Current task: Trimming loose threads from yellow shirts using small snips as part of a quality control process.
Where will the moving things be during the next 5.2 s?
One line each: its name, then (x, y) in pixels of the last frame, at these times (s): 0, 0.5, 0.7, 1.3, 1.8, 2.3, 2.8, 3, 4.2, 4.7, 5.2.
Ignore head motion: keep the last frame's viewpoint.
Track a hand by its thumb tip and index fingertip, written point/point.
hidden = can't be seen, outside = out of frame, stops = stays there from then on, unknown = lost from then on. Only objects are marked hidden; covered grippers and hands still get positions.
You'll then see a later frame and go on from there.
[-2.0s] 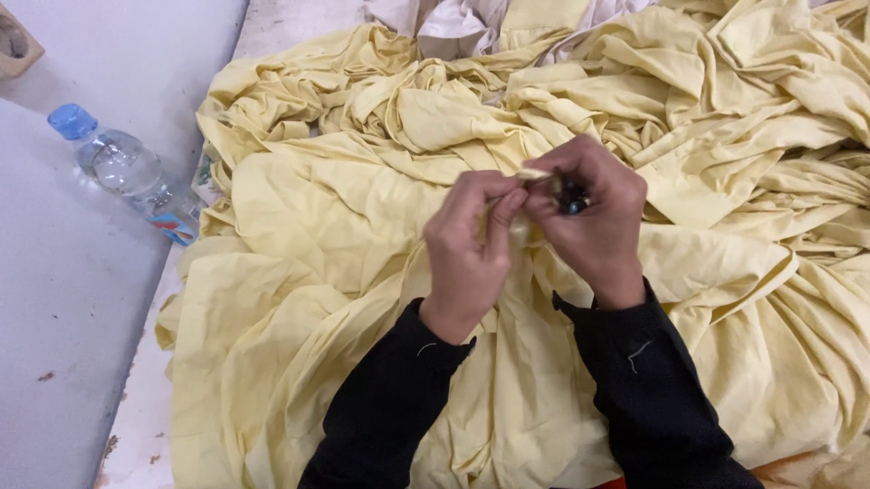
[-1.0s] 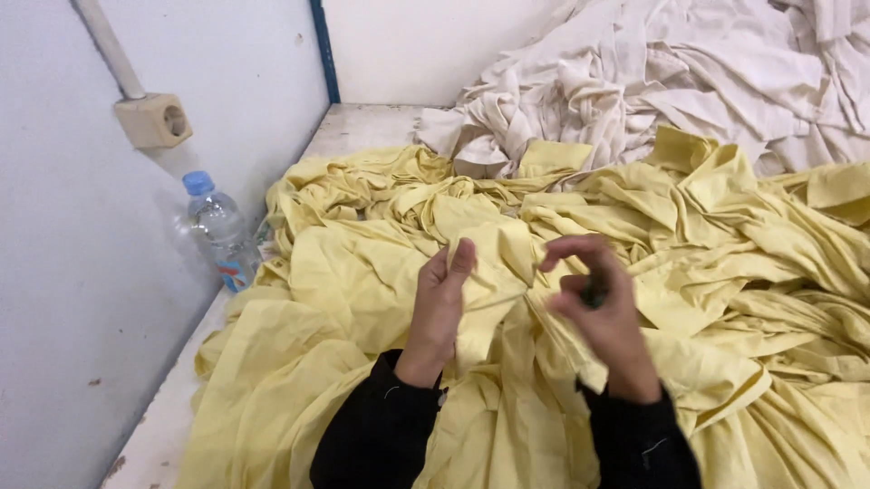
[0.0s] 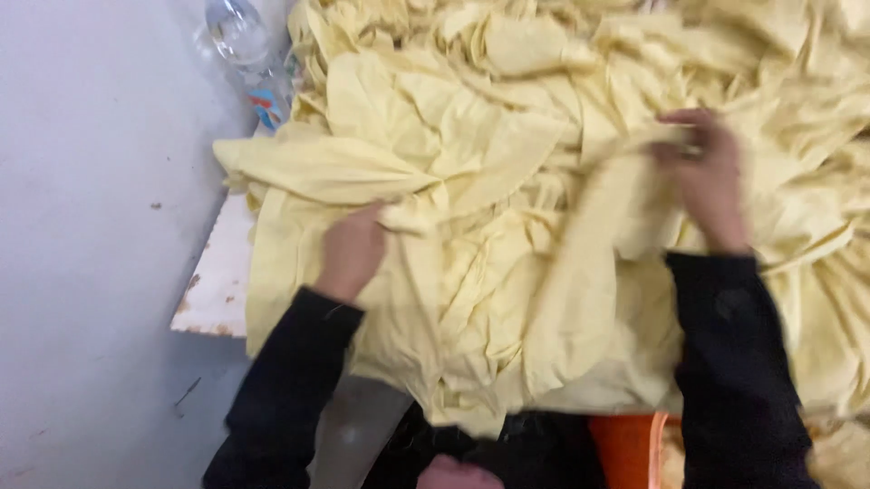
small black thread snips: (692, 144) (860, 165) (718, 269) (662, 282) (607, 396) (570, 379) (754, 143) (624, 228) (582, 344) (575, 342) (609, 373)
yellow collared shirt with label: (455, 292) (460, 291) (461, 287) (441, 303) (457, 285) (439, 289) (467, 150) (459, 218) (452, 240) stops
left hand: (371, 228)/(388, 212) (321, 149)/(259, 116) (429, 305)/(434, 247) (475, 405)/(441, 428) (509, 395)/(508, 353) (501, 417)/(501, 364) (531, 203)/(520, 156) (512, 264)/(494, 225) (523, 383)/(530, 366) (534, 384)/(544, 380) (514, 349)/(523, 316)
right hand: (665, 161)/(669, 131) (817, 150)/(842, 135) (689, 261)/(660, 244) (625, 259)/(627, 269) (599, 371)/(566, 351) (535, 367)/(537, 322) (672, 115)/(676, 100) (579, 213)/(577, 204) (568, 348)/(584, 332) (561, 348)/(573, 335) (586, 386)/(598, 357)

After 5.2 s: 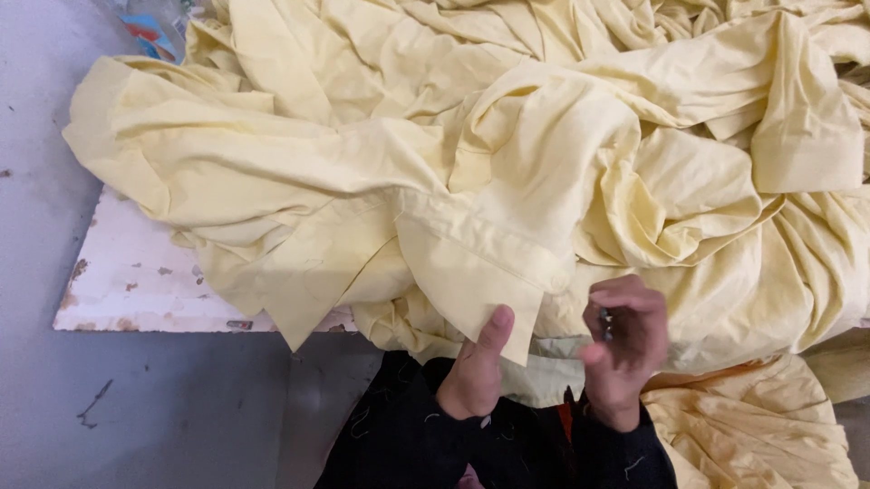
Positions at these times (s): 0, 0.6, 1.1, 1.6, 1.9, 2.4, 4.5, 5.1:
small black thread snips: (606, 323) (598, 332) (608, 284) (556, 286) (539, 302) (544, 302) (563, 249) (565, 257)
yellow collared shirt with label: (415, 190) (414, 190) (391, 199) (382, 230) (375, 235) (382, 243) (407, 219) (402, 224)
left hand: (500, 307)/(501, 269) (511, 299)/(516, 262) (431, 290)/(429, 265) (453, 298)/(460, 284) (485, 317)/(490, 289) (479, 326)/(470, 283) unknown
right hand: (583, 340)/(592, 307) (605, 334)/(572, 334) (574, 265)/(591, 240) (511, 259)/(514, 241) (507, 265)/(499, 276) (523, 311)/(547, 285) (534, 214)/(541, 223) (540, 221)/(546, 233)

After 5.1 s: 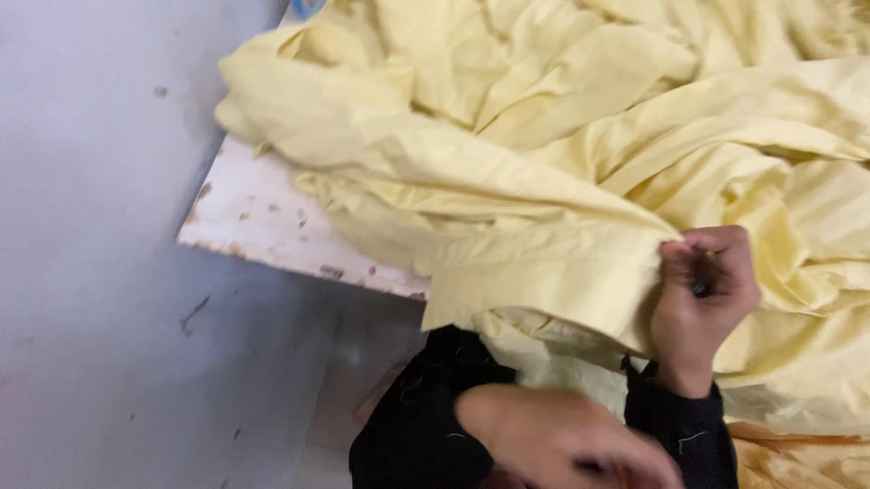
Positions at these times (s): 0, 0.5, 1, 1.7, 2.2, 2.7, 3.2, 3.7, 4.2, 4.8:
small black thread snips: (701, 276) (680, 328) (655, 290) (615, 302) (655, 287) (600, 330) (605, 289) (636, 366) (599, 323) (601, 348)
yellow collared shirt with label: (517, 204) (516, 225) (497, 214) (503, 217) (488, 215) (493, 215) (474, 199) (488, 197) (498, 195) (513, 202)
left hand: (657, 456)/(644, 438) (542, 301)/(536, 300) (505, 320)/(510, 304) (509, 322)/(523, 313) (486, 293)/(448, 244) (519, 322)/(510, 277) (481, 303)/(421, 226) (513, 325)/(495, 268) (508, 393)/(545, 268) (601, 255)/(563, 244)
right hand: (680, 230)/(684, 244) (643, 283)/(650, 274) (631, 316)/(641, 273) (603, 309)/(614, 294) (614, 260)/(618, 261) (580, 307)/(563, 317) (561, 263)/(565, 255) (546, 328)/(546, 306) (544, 300)/(567, 236) (554, 313)/(622, 280)

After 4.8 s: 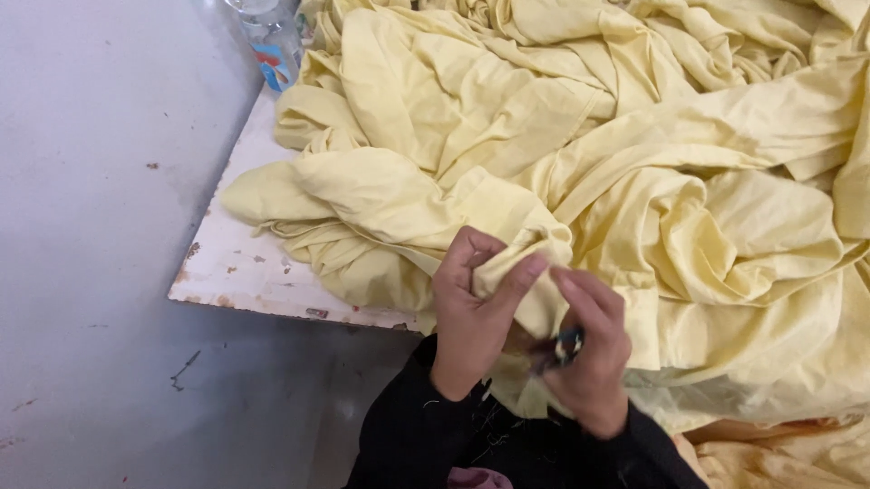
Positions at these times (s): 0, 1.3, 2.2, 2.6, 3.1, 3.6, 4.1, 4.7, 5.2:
small black thread snips: (560, 349) (595, 314) (707, 352) (670, 340) (657, 332) (670, 336) (594, 325) (758, 283) (828, 258)
yellow collared shirt with label: (469, 231) (482, 247) (483, 249) (488, 255) (492, 257) (492, 258) (484, 245) (487, 232) (513, 240)
left hand: (542, 266)/(512, 261) (552, 304)/(556, 283) (528, 298)/(532, 317) (525, 303)/(543, 301) (572, 320)/(573, 313) (564, 315)/(565, 312) (511, 273)/(514, 271) (384, 138)/(384, 158) (431, 146)/(399, 133)
right hand: (519, 324)/(567, 287) (569, 323)/(598, 286) (644, 326)/(636, 346) (622, 299)/(632, 289) (593, 305)/(588, 293) (642, 302)/(629, 295) (553, 325)/(558, 291) (695, 279)/(700, 269) (771, 247)/(751, 257)

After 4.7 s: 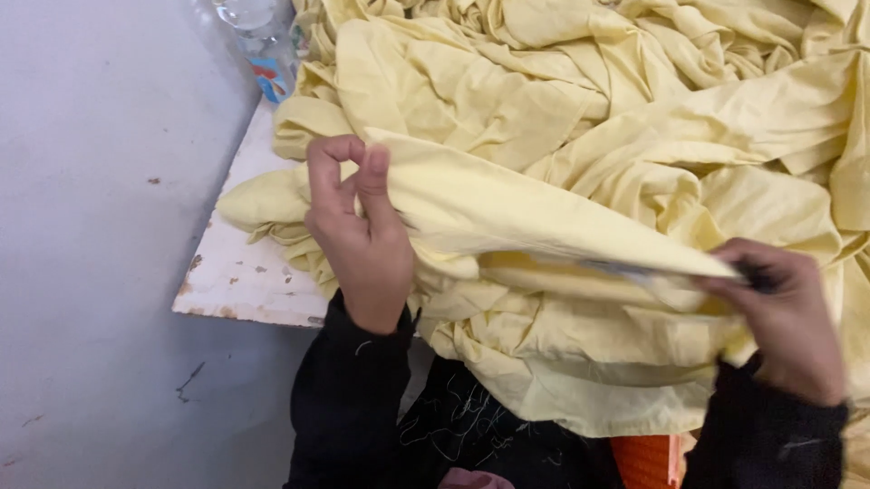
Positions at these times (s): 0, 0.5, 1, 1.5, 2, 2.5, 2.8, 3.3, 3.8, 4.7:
small black thread snips: (756, 278) (824, 252) (773, 224) (640, 348) (651, 318) (620, 292) (611, 289) (681, 396) (609, 314) (591, 317)
yellow collared shirt with label: (483, 238) (509, 244) (514, 253) (509, 245) (510, 251) (513, 250) (510, 252) (506, 254) stops
left hand: (375, 151)/(376, 170) (423, 156)/(391, 143) (600, 239)/(616, 237) (612, 245)/(580, 272) (573, 228)/(558, 271) (588, 236)/(544, 276) (587, 236)/(538, 275) (568, 233)/(566, 275) stops
right hand: (693, 277)/(697, 267) (766, 243)/(748, 254) (715, 197)/(734, 185) (582, 303)/(582, 293) (586, 314)/(587, 284) (590, 305)/(604, 269) (581, 292)/(594, 278) (619, 361)/(624, 356) (577, 322)/(596, 305) (564, 328)/(577, 308)

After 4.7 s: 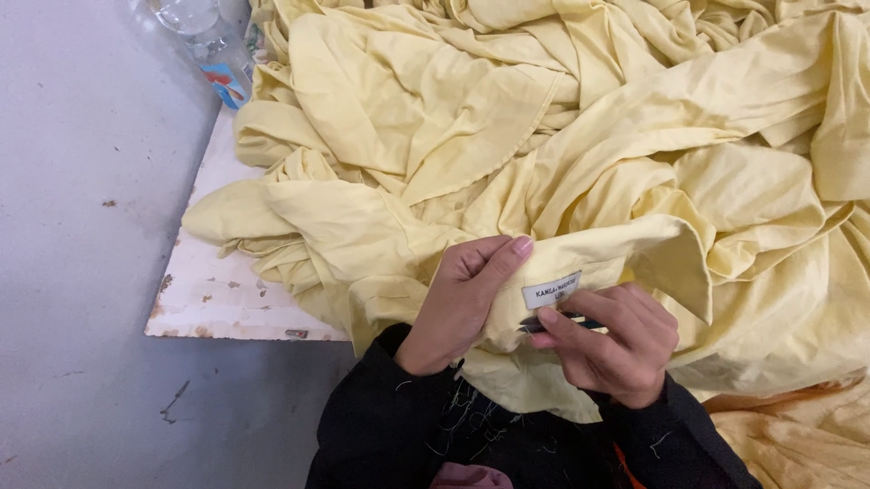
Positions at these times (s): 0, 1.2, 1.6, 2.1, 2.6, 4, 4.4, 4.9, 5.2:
small black thread snips: (560, 322) (667, 351) (736, 255) (758, 241) (631, 304) (612, 313) (652, 290) (534, 262) (468, 247)
yellow collared shirt with label: (462, 265) (465, 265) (478, 270) (472, 261) (464, 275) (466, 281) (459, 279) (557, 147) (445, 108)
left hand: (529, 240)/(534, 281) (514, 283)/(486, 294) (465, 253)/(443, 269) (526, 269)/(515, 227) (521, 313)/(500, 290) (513, 323)/(495, 328) (552, 318)/(526, 268) (411, 75)/(351, 60) (396, 3)/(397, 6)
right hand: (534, 334)/(545, 314) (622, 304)/(619, 315) (682, 245)/(675, 256) (678, 195)/(691, 166) (577, 283)/(566, 278) (574, 304)/(586, 290) (589, 262)/(586, 268) (598, 230)/(621, 195) (405, 261)/(455, 164)

